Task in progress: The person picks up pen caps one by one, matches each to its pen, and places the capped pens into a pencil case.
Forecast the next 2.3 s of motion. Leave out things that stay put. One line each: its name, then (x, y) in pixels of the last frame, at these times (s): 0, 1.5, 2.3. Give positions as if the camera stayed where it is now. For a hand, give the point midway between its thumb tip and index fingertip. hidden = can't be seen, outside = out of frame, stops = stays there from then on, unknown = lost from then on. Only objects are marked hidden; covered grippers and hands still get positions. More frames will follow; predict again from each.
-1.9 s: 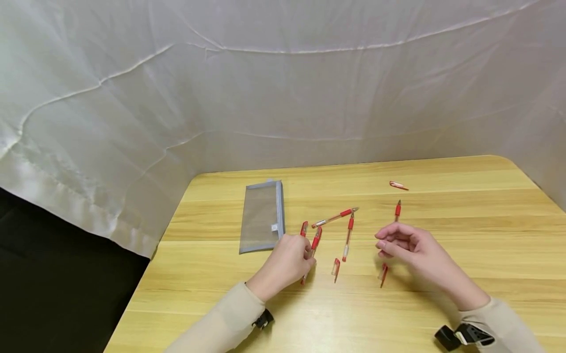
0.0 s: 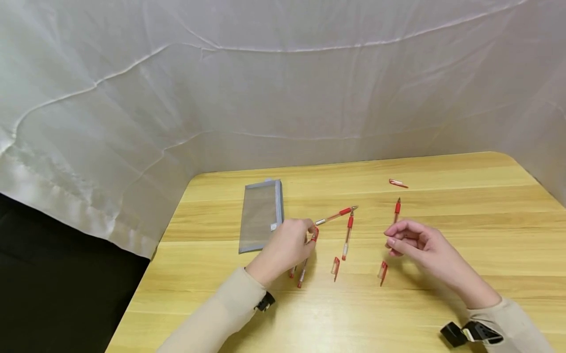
left hand: (316, 239) (333, 218) (332, 212)

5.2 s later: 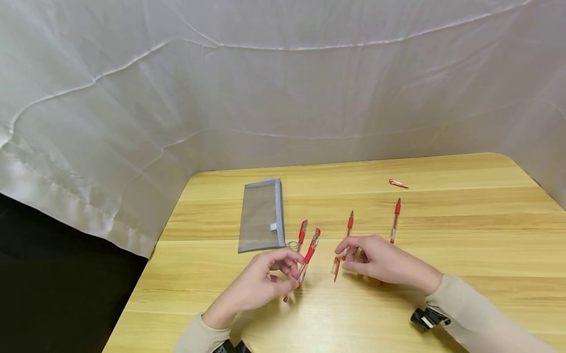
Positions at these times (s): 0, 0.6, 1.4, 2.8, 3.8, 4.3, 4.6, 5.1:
red gel pen: (302, 270) (302, 269) (302, 270) (307, 270) (328, 274) (334, 273) (337, 271) (339, 275)
clear pen cap with red clip: (336, 268) (336, 267) (338, 272) (359, 246) (359, 246) (356, 245) stops
left hand: (302, 275) (303, 275) (303, 274) (309, 272) (327, 279) (334, 277) (339, 275) (343, 278)
right hand: (341, 261) (336, 264) (340, 270) (360, 244) (363, 240) (361, 242) (359, 240) (355, 241)

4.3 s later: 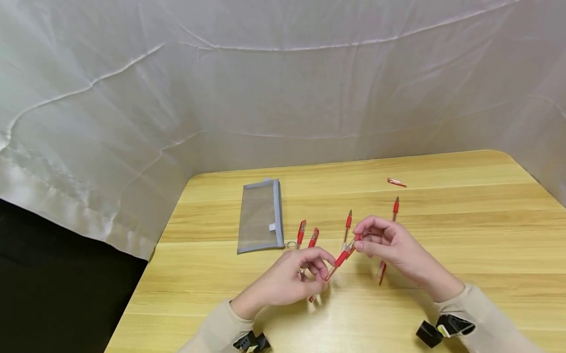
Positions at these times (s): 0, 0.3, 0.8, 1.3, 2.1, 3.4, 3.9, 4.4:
red gel pen: (332, 273) (334, 271) (337, 274) (336, 279) (333, 274) (332, 271) (326, 266) (320, 265)
clear pen cap with red clip: (353, 244) (351, 243) (349, 244) (348, 249) (348, 246) (346, 246) (337, 242) (329, 244)
left hand: (332, 277) (337, 275) (341, 277) (341, 282) (337, 276) (336, 273) (328, 267) (324, 265)

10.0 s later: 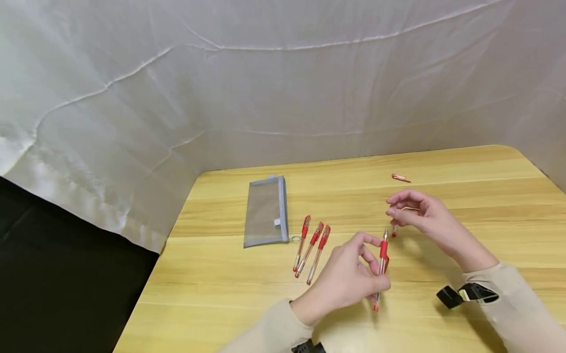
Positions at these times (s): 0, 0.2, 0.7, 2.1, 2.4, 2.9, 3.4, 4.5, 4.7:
red gel pen: (381, 271) (377, 289) (354, 297) (315, 256) (313, 254) (314, 255) (315, 258) (330, 276) (330, 276)
clear pen cap with red clip: (386, 264) (386, 264) (386, 264) (386, 264) (384, 265) (381, 265) (377, 250) (355, 242) (356, 241)
left hand: (387, 265) (383, 283) (358, 290) (318, 248) (316, 245) (317, 247) (320, 250) (336, 271) (336, 271)
right hand: (390, 209) (391, 208) (392, 208) (384, 262) (384, 267) (384, 266) (378, 251) (365, 239) (365, 238)

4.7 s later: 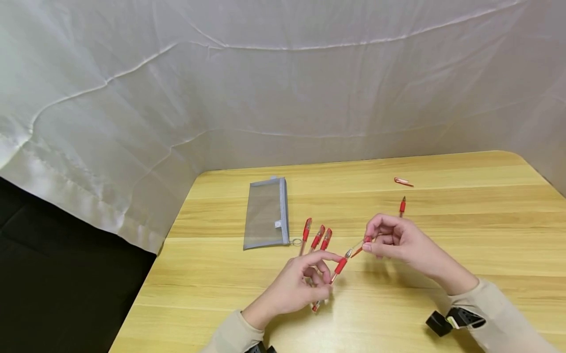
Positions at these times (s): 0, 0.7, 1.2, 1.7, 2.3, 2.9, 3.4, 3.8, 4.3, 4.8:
red gel pen: (333, 280) (335, 280) (338, 280) (338, 284) (339, 290) (340, 275) (341, 280) (343, 273) (343, 262) (339, 265)
clear pen cap with red clip: (360, 246) (355, 252) (353, 251) (353, 256) (353, 260) (352, 247) (354, 250) (354, 246) (354, 236) (347, 246)
left hand: (339, 276) (340, 278) (342, 280) (344, 283) (346, 288) (346, 275) (347, 277) (347, 271) (346, 265) (344, 266)
right hand: (368, 243) (361, 249) (358, 248) (356, 252) (358, 256) (355, 244) (356, 247) (357, 242) (365, 228) (386, 215)

